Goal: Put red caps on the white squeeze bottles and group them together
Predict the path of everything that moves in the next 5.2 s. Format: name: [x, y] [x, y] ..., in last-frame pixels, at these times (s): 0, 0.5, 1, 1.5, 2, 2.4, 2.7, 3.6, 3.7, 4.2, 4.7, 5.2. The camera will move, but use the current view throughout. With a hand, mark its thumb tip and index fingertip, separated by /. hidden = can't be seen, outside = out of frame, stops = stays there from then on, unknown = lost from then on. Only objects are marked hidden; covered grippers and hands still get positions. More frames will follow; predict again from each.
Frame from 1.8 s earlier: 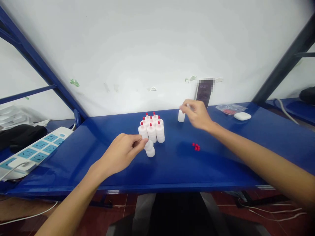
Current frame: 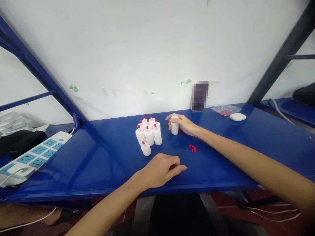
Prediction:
stack of white nozzle tops: [175, 125] [177, 130] [178, 133] [178, 133] [178, 135] [178, 135] [179, 137] [183, 143] [183, 143] [182, 137] [187, 126] [182, 126]
white nozzle top: hidden [175, 130] [177, 133] [177, 134] [176, 135] [177, 135] [177, 137] [182, 143] [182, 143] [171, 138] [143, 138] [145, 144]
left hand: [186, 168]/[174, 174] [179, 137]/[176, 148] [171, 130]/[171, 143] [170, 131]/[170, 144] [172, 135]/[168, 145] [174, 138]/[170, 147] [176, 140]/[170, 147] [184, 150]/[179, 152] [185, 151]/[179, 154] [170, 142]/[160, 151] [145, 137]/[134, 144] [147, 143]/[131, 150]
right hand: [170, 120]/[166, 120] [174, 133]/[177, 132] [176, 137]/[177, 135] [176, 137]/[177, 135] [173, 139]/[177, 138] [174, 140]/[178, 139] [174, 144]/[178, 141] [175, 154]/[187, 152] [175, 154]/[188, 152] [175, 143]/[185, 144] [183, 116]/[183, 122] [178, 119]/[178, 125]

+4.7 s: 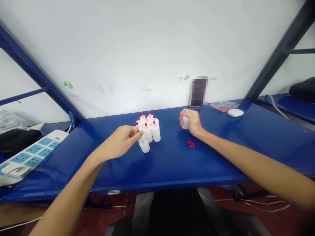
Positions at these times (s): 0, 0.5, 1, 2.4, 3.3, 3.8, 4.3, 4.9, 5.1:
stack of white nozzle tops: [186, 122] [180, 123] [176, 128] [173, 145] [178, 129] [178, 129] [178, 130] [177, 131] [177, 128]
white nozzle top: [141, 134] [143, 141] [143, 141] [143, 141] [143, 141] [143, 141] [143, 141] hidden hidden
white nozzle top: hidden hidden [175, 128] [171, 145] [137, 135] [141, 136] stops
left hand: [143, 134]/[132, 141] [145, 140]/[129, 147] [178, 169]/[173, 165] [168, 150]/[170, 147] [136, 134]/[136, 135] [140, 135]/[139, 135] [134, 140]/[130, 148] [155, 157]/[149, 163] [172, 166]/[162, 175]
right hand: [181, 113]/[181, 118] [176, 116]/[177, 122] [170, 131]/[171, 130] [166, 152]/[176, 147] [169, 130]/[174, 134] [168, 131]/[174, 134] [168, 132]/[174, 135] [167, 133]/[173, 135] [168, 130]/[175, 133]

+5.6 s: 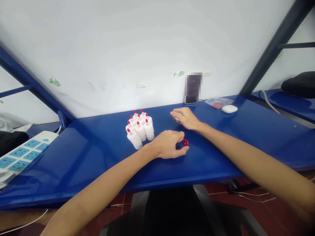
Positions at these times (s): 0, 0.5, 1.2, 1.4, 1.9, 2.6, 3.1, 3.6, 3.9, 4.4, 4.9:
stack of white nozzle tops: [178, 118] [176, 123] [173, 130] [175, 136] [178, 143] [170, 120] [168, 129] [171, 128] [177, 125] [178, 124] [178, 123]
white nozzle top: hidden hidden hidden hidden hidden [167, 119] [165, 128] [164, 131] [170, 134] stops
left hand: [189, 148]/[178, 146] [197, 145]/[183, 141] [173, 147]/[162, 156] [170, 142]/[167, 151] [172, 143]/[171, 146] [176, 146]/[165, 155] [174, 139]/[163, 149] [176, 142]/[163, 150] [177, 144]/[163, 152] [174, 143]/[163, 146] [174, 144]/[162, 145]
right hand: [171, 112]/[178, 121] [170, 115]/[178, 122] [162, 124]/[170, 134] [162, 127]/[174, 143] [162, 145]/[179, 149] [167, 123]/[167, 122] [166, 132]/[165, 130] [166, 135]/[162, 130] [170, 136]/[169, 129] [164, 135]/[179, 141] [164, 144]/[179, 143]

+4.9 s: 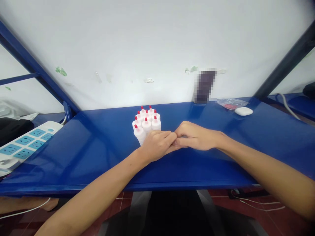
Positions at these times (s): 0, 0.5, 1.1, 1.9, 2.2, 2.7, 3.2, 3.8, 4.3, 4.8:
stack of white nozzle tops: [187, 122] [187, 120] [187, 119] [193, 120] [200, 112] [184, 142] hidden hidden [188, 117] [182, 122]
white nozzle top: hidden [185, 118] [184, 117] [182, 130] stops
white nozzle top: hidden hidden hidden hidden hidden hidden hidden hidden [187, 117] [182, 123]
left hand: [184, 144]/[170, 144] [183, 150]/[169, 150] [183, 153]/[168, 152] [186, 151]/[170, 151] [189, 150]/[171, 149] [188, 149]/[171, 145] [185, 144]/[167, 146] [186, 144]/[172, 145] [186, 155]/[178, 149] [180, 145]/[187, 147]
right hand: [173, 143]/[189, 144] [183, 114]/[183, 122] [182, 113]/[181, 120] [185, 132]/[179, 126] [186, 117]/[193, 117] [173, 137]/[177, 141] [172, 142]/[166, 136] [181, 135]/[161, 119] [184, 110]/[177, 118] [180, 115]/[170, 118]

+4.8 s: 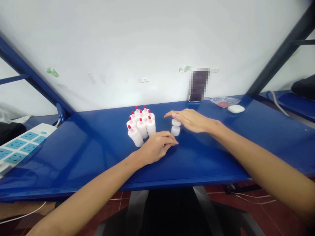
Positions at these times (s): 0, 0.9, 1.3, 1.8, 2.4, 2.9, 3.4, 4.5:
stack of white nozzle tops: [176, 121] [182, 119] [184, 114] [188, 110] [177, 126] [177, 129] [184, 107] [179, 109]
white nozzle top: hidden hidden hidden [190, 110] [175, 126] [176, 129] [183, 105] [178, 109]
left hand: [174, 144]/[181, 146] [181, 152]/[177, 149] [183, 146]/[177, 145] [176, 134]/[173, 130] [171, 132]/[170, 131] [171, 134]/[172, 132] [185, 155]/[178, 150] [178, 147]/[183, 144]
right hand: [173, 115]/[165, 118] [179, 113]/[176, 109] [177, 117]/[183, 118] [177, 110]/[178, 107] [168, 129]/[168, 127] [168, 140]/[173, 132] [181, 108]/[179, 108] [179, 112]/[176, 110]

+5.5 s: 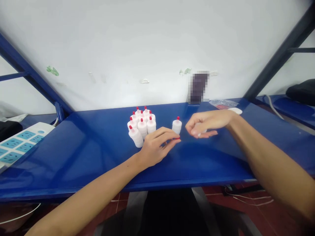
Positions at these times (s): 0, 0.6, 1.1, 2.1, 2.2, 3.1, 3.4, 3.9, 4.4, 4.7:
stack of white nozzle tops: [198, 132] [183, 135] [181, 140] [180, 113] [178, 117] [176, 128] [166, 137] [148, 137] stops
white nozzle top: [175, 134] [175, 134] [175, 134] [175, 134] [175, 134] [176, 134] [165, 143] [149, 143] stops
left hand: [179, 142]/[180, 138] [180, 147]/[181, 143] [180, 149]/[180, 145] [184, 162]/[183, 162] [184, 162]/[182, 163] [184, 162]/[180, 163] [172, 164]/[171, 166] [130, 142]/[129, 136] [130, 143]/[129, 147] [146, 152]/[139, 162]
right hand: [190, 135]/[198, 138] [181, 151]/[180, 145] [180, 156]/[176, 151] [177, 108]/[171, 111] [174, 113]/[169, 116] [174, 120]/[172, 126] [165, 131]/[163, 130] [155, 144]/[156, 143] [158, 142]/[162, 146] [159, 139]/[156, 134]

